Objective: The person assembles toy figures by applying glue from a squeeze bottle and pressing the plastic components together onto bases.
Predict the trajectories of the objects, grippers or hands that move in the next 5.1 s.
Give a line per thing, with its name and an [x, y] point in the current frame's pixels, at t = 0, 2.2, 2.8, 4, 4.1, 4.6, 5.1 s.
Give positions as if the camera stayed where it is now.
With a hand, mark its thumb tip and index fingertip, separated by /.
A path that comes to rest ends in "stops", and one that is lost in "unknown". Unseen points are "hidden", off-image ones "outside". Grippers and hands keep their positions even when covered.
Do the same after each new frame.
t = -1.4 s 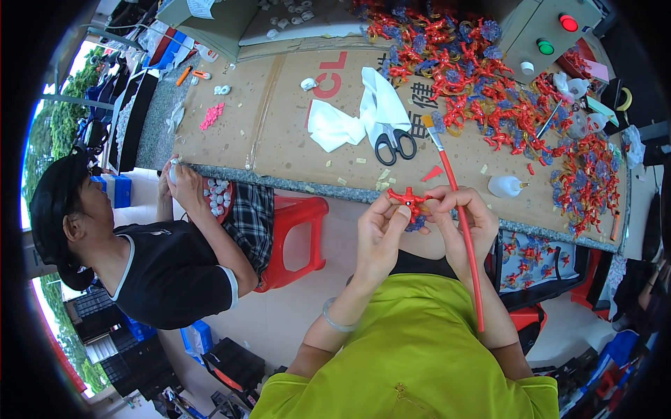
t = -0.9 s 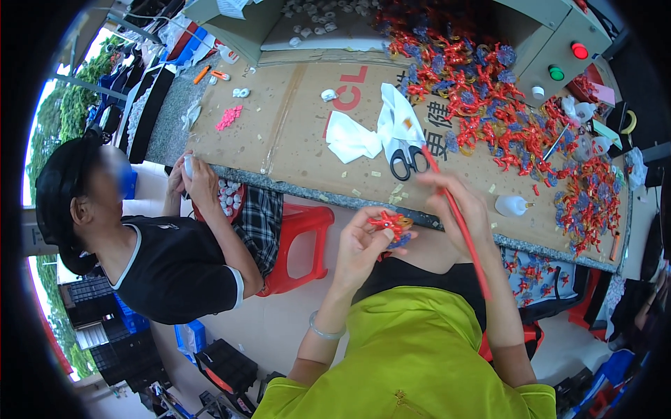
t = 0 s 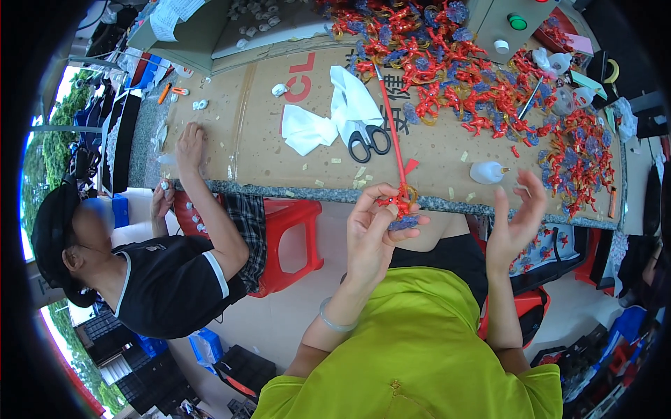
white glue squeeze bottle: [486, 172] [453, 244] [457, 245] [488, 164] stops
red toy figure on blue base: [401, 208] [402, 215] [403, 212] [421, 228] [422, 230] [424, 233] [416, 232]
left hand: [390, 205]/[393, 188] [399, 219]/[397, 187] [399, 213]/[392, 182] [418, 232]/[416, 216] [417, 235]/[418, 219] [420, 239]/[420, 223] [414, 236]/[413, 221]
right hand: [500, 192]/[525, 174] [442, 248]/[460, 224] [445, 249]/[466, 224] [437, 231]/[441, 220] [435, 235]/[439, 224] [437, 237]/[442, 225] [430, 237]/[435, 224]

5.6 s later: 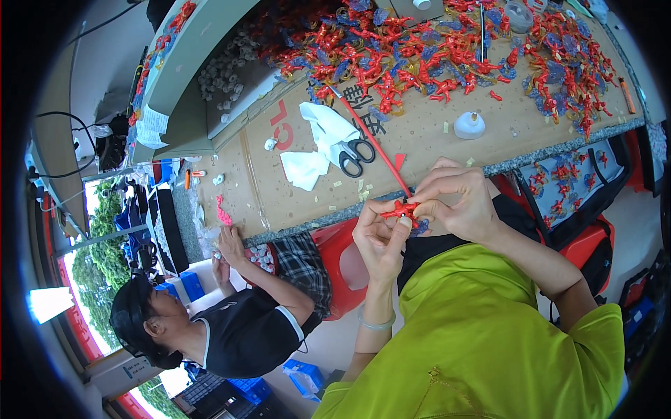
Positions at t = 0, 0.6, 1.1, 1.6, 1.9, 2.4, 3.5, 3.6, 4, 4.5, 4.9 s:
red toy figure on blue base: [406, 213] [408, 227] [407, 220] [407, 220] [413, 231] [410, 220] [414, 224] [413, 221] [419, 223] [425, 225] [426, 222]
left hand: [406, 217]/[394, 209] [410, 229]/[397, 218] [409, 225]/[396, 215] [409, 224]/[398, 215] [412, 227]/[401, 227] [417, 225]/[408, 215] [426, 232]/[410, 206] [423, 223]/[406, 204] [425, 222]/[410, 217] [425, 224]/[415, 227] [427, 219]/[416, 223]
right hand: [421, 207]/[417, 200] [424, 218]/[418, 212] [424, 210]/[418, 205] [425, 210]/[418, 205] [432, 227]/[419, 220] [434, 216]/[421, 200] [429, 224]/[434, 208] [430, 226]/[435, 208] [430, 226]/[436, 210] [433, 221]/[439, 209] [435, 218]/[440, 205]

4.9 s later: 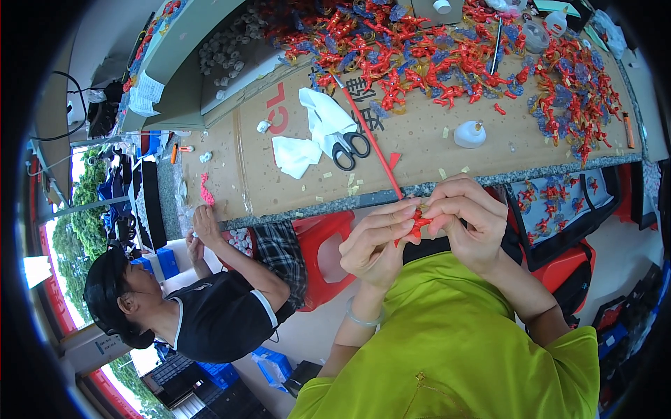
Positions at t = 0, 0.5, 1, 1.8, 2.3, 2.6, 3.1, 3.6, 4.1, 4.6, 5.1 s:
red toy figure on blue base: [417, 224] [409, 202] [413, 199] [409, 219] [408, 222] [408, 222] [397, 208] [395, 212] [400, 213] [405, 220] [405, 219]
left hand: [418, 222]/[407, 224] [407, 207]/[398, 192] [413, 204]/[399, 181] unknown
right hand: [426, 221]/[434, 209] [426, 204]/[426, 188] [431, 200]/[431, 187] [434, 223]/[429, 213] [431, 223]/[426, 212] [429, 222]/[424, 211] [419, 206]/[416, 198] [413, 208]/[409, 201] [414, 203]/[411, 179] [416, 209]/[407, 197] [416, 213]/[408, 197]

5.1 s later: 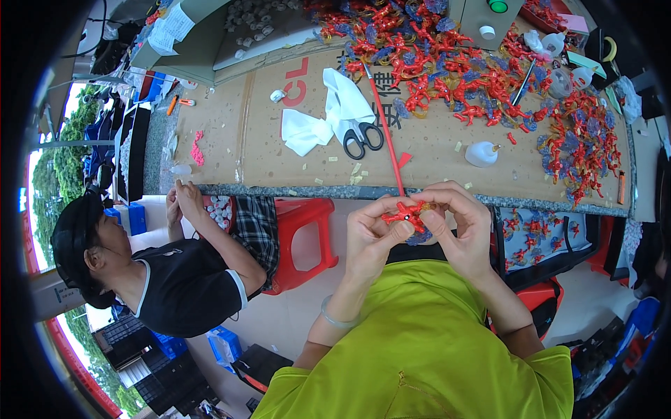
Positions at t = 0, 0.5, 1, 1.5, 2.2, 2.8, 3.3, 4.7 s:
red toy figure on blue base: [410, 219] [410, 219] [412, 220] [408, 222] [393, 231] [395, 219] [413, 207] [422, 204]
left hand: [411, 224]/[411, 201] [403, 218]/[415, 198] [396, 217]/[418, 201] [398, 223]/[422, 188] [399, 213]/[423, 192] [408, 202]/[418, 187] [397, 210]/[394, 200] [398, 205]/[398, 196]
right hand: [422, 214]/[418, 198] [431, 211]/[425, 193] [438, 206]/[429, 191] [436, 210]/[430, 193] [414, 239]/[413, 219] [401, 232]/[405, 215] [413, 220]/[416, 208] [420, 216]/[427, 204]

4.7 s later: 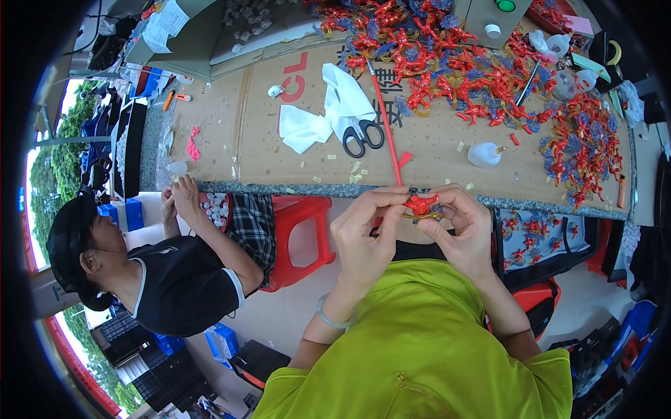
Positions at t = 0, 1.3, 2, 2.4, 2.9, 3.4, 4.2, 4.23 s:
red toy figure on blue base: [423, 205] [405, 211] [409, 208] [414, 222] [421, 224] [545, 248] hidden hidden
left hand: [398, 205]/[398, 197] [393, 210]/[410, 209] [406, 215]/[415, 200] [412, 229]/[389, 190] [414, 232]/[400, 193] [349, 117]/[348, 104] outside outside
right hand: [421, 218]/[428, 205] [435, 202]/[426, 192] [434, 202]/[426, 191] [421, 208]/[419, 207] [429, 208]/[426, 214] [542, 247]/[546, 248] [418, 247]/[411, 237] [416, 245]/[409, 234]

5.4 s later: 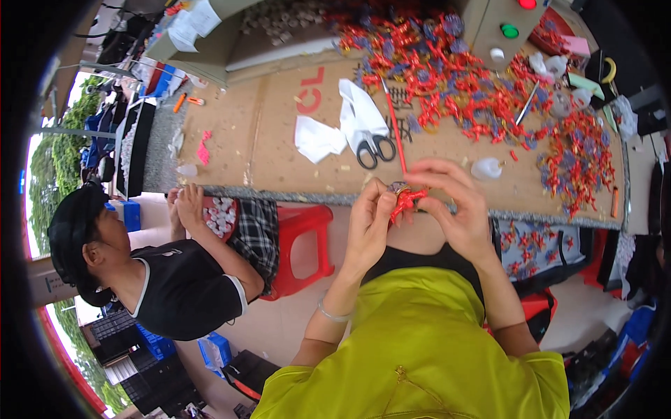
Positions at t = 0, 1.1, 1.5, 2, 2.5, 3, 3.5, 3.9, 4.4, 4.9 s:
white glue squeeze bottle: [486, 169] [486, 169] [486, 169] [491, 170] [489, 242] [482, 247] [471, 250] stops
red toy figure on blue base: [405, 201] [420, 227] [421, 229] [428, 227] [423, 222] [417, 223] [421, 226] stops
left hand: [388, 187]/[392, 199] [418, 231]/[413, 206] [423, 235]/[425, 213] [426, 230]/[428, 211] [422, 223]/[430, 209] [415, 224]/[424, 204] [423, 230]/[430, 204] stops
right hand: [428, 191]/[425, 169] [432, 211]/[428, 208] [437, 214]/[436, 206] [481, 179]/[495, 159] [476, 254]/[500, 228] [469, 260]/[492, 236] [459, 258]/[478, 235] stops

